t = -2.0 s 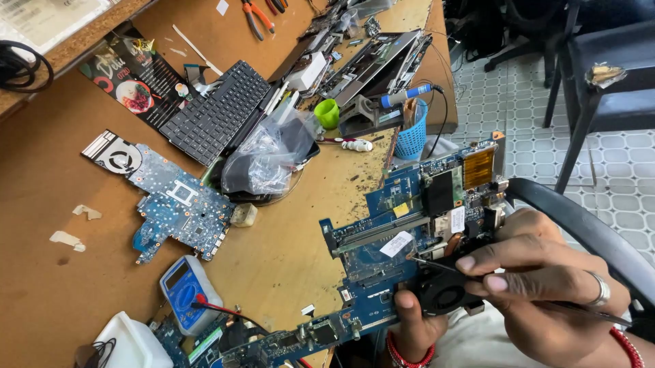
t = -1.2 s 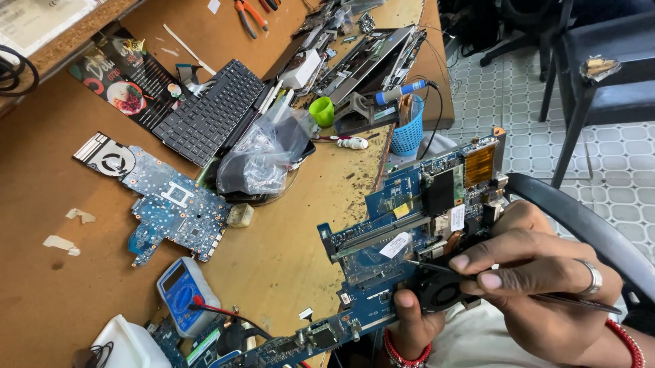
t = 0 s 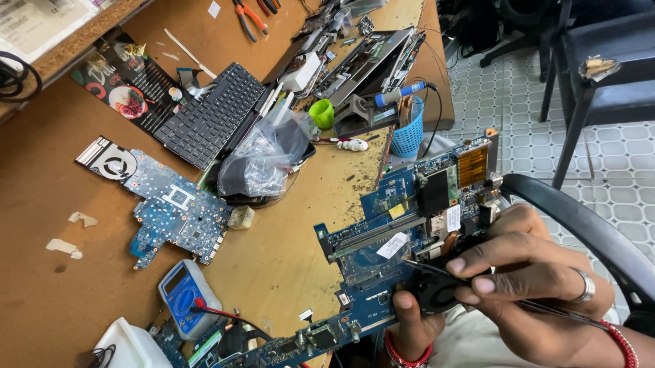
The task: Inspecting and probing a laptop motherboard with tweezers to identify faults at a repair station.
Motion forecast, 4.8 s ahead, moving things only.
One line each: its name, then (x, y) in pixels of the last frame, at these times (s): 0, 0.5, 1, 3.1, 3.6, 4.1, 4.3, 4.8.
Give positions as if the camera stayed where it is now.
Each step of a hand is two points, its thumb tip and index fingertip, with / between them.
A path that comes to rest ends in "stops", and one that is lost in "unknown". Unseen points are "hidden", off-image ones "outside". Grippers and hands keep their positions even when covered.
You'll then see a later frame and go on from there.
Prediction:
blue laptop motherboard with black fan: (392, 257) (390, 269) (387, 265) (408, 206) (409, 204) (389, 211) (385, 217) (390, 230)
black tweezers: (507, 295) (511, 306) (502, 300) hidden hidden (473, 215) (562, 209) (516, 217)
left hand: (418, 291)/(435, 254) (410, 300)/(432, 263) (401, 299)/(426, 253) (434, 220)/(428, 237) (435, 218)/(425, 230) (375, 235)/(381, 213) (393, 258)/(373, 235) (352, 278)/(337, 220)

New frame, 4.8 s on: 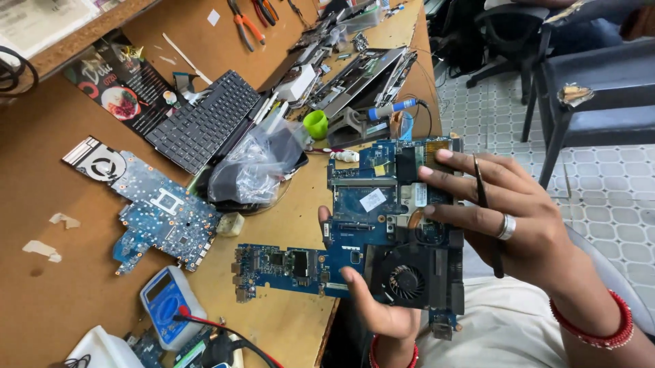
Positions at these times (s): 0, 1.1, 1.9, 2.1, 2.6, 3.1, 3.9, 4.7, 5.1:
blue laptop motherboard with black fan: (377, 225) (350, 204) (323, 225) (316, 218) (312, 216) (309, 216) (311, 211) (314, 210) (320, 210)
black tweezers: (486, 213) (513, 247) (545, 227) (533, 251) (526, 262) (520, 245) (528, 241) (516, 243) (528, 247)
left hand: (340, 271)/(328, 217) (405, 263)/(356, 223) (375, 278)/(387, 309) (380, 282)/(393, 304) (370, 277)/(391, 286) (364, 282)/(349, 262) (398, 280)/(365, 279) (404, 277)/(366, 278) (397, 282)/(373, 282)
right hand: (455, 220)/(426, 214) (467, 217)/(468, 235) (543, 228)/(546, 184) (501, 236)/(530, 222) (471, 240)/(487, 232) (491, 237)/(489, 219) (493, 234)/(481, 214) (490, 238)/(489, 223) (516, 234)/(504, 225)

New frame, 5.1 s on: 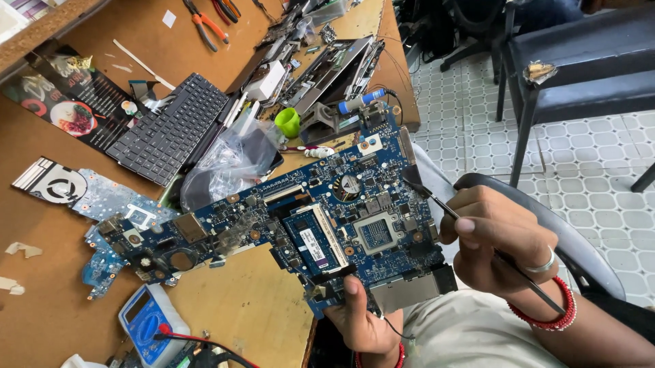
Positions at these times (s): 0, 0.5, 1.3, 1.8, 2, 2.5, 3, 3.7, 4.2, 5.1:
blue laptop motherboard with black fan: (294, 218) (295, 227) (296, 228) (297, 229) (300, 226) (315, 225) (315, 221) (303, 212) (301, 214) (283, 233)
black tweezers: (486, 243) (481, 259) (484, 260) (483, 259) (486, 256) (503, 258) (504, 259) (517, 260) (495, 244) (502, 189)
left hand: (378, 281)/(353, 284) (369, 289)/(355, 288) (371, 289)/(351, 291) (369, 294)/(350, 293) (363, 292)/(349, 283) (388, 289)/(366, 284) (384, 289)/(367, 281) (371, 281)/(351, 276) (349, 314)/(328, 308) (348, 306)/(330, 318)
right hand: (474, 232)/(462, 223) (461, 245)/(457, 241) (462, 242)/(447, 246) (461, 242)/(450, 248) (466, 243)/(456, 248) (482, 229)/(472, 242) (484, 228)/(474, 242) (498, 218)/(477, 232) (462, 214)/(452, 214) (478, 211)/(469, 195)

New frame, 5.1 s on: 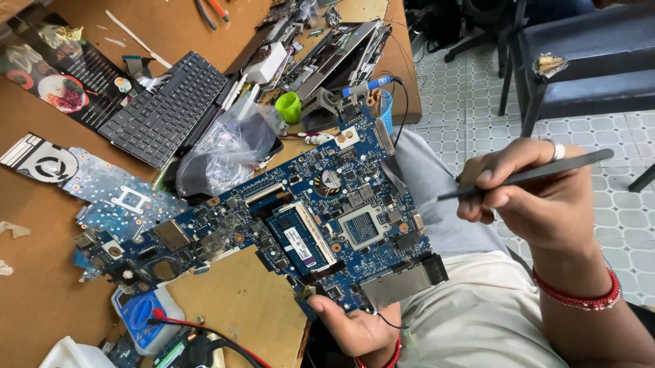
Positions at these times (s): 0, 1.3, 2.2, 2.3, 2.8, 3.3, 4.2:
blue laptop motherboard with black fan: (285, 217) (295, 214) (303, 216) (304, 216) (308, 213) (309, 213) (315, 217)
black tweezers: (522, 177) (485, 185) (486, 183) (486, 180) (482, 178) (477, 175) (471, 176)
left hand: (348, 292)/(330, 303) (396, 296)/(333, 297) (392, 295)/(333, 296) (392, 293)/(332, 295) (409, 296)/(334, 296) stops
right hand: (495, 199)/(485, 183) (469, 204)/(456, 212) (470, 204)/(465, 216) (471, 204)/(465, 217) (472, 197)/(465, 215) (466, 195)/(462, 214) (466, 191)/(464, 210)

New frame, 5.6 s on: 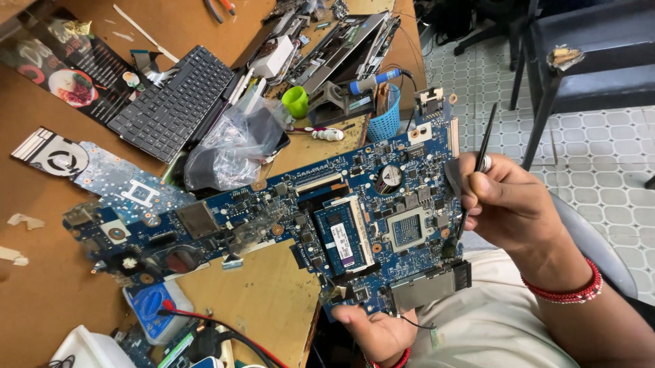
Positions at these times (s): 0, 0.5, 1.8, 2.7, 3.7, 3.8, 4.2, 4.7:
blue laptop motherboard with black fan: (326, 210) (342, 198) (359, 184) (364, 188) (354, 185) (353, 185) (351, 189) (357, 183)
black tweezers: (478, 171) (503, 162) (495, 239) (489, 274) (470, 280) (468, 281) (467, 291) (469, 297)
left hand: (342, 312)/(363, 308) (342, 321)/(369, 313) (346, 305)/(373, 292) (392, 298)/(354, 297) (378, 294)/(346, 288) (373, 291)/(345, 289) (362, 287)/(342, 279) (382, 287)/(348, 293)
right hand: (473, 184)/(476, 198) (500, 174)/(488, 190) (490, 256)/(479, 241) (442, 279)/(443, 271) (433, 289)/(426, 283) (431, 290)/(423, 285) (427, 300)/(420, 298) (424, 305)/(420, 304)

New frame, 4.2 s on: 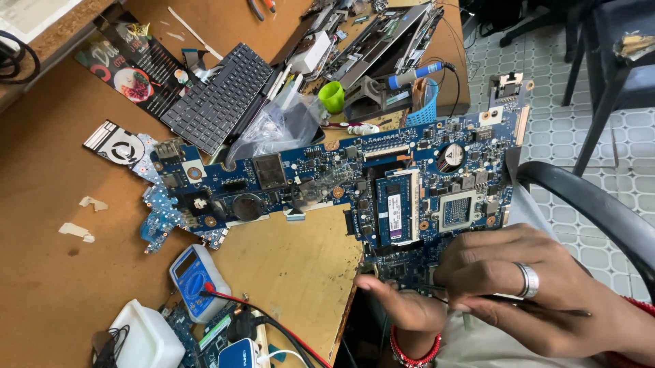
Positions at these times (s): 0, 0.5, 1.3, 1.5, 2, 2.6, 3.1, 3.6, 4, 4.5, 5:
blue laptop motherboard with black fan: (384, 186) (390, 181) (383, 184) (384, 184) (389, 181) (401, 193) (402, 195) (415, 195) (432, 195) (436, 190) (432, 189)
black tweezers: (507, 301) (508, 307) (513, 292) (510, 289) (523, 288) (506, 286) (496, 272) (492, 270) (485, 256) (489, 245) (502, 249)
left hand: (391, 287)/(370, 277) (412, 287)/(377, 291) (414, 294)/(383, 282) (423, 284)/(386, 273) (424, 281)/(393, 264) (464, 275)/(415, 273) (431, 274)/(425, 258) (431, 283)/(408, 263) (427, 269)/(416, 251) (426, 268)/(421, 249) (426, 261)/(415, 242)
right hand: (461, 306)/(454, 303) (458, 311)/(454, 309) (465, 288)/(467, 286) (467, 282)/(469, 281) (469, 279)/(491, 267) (487, 303)/(474, 261) (484, 290)/(483, 267) (485, 287)/(484, 264) (499, 282)/(482, 247) (511, 256)/(479, 241) (518, 280)/(493, 259)

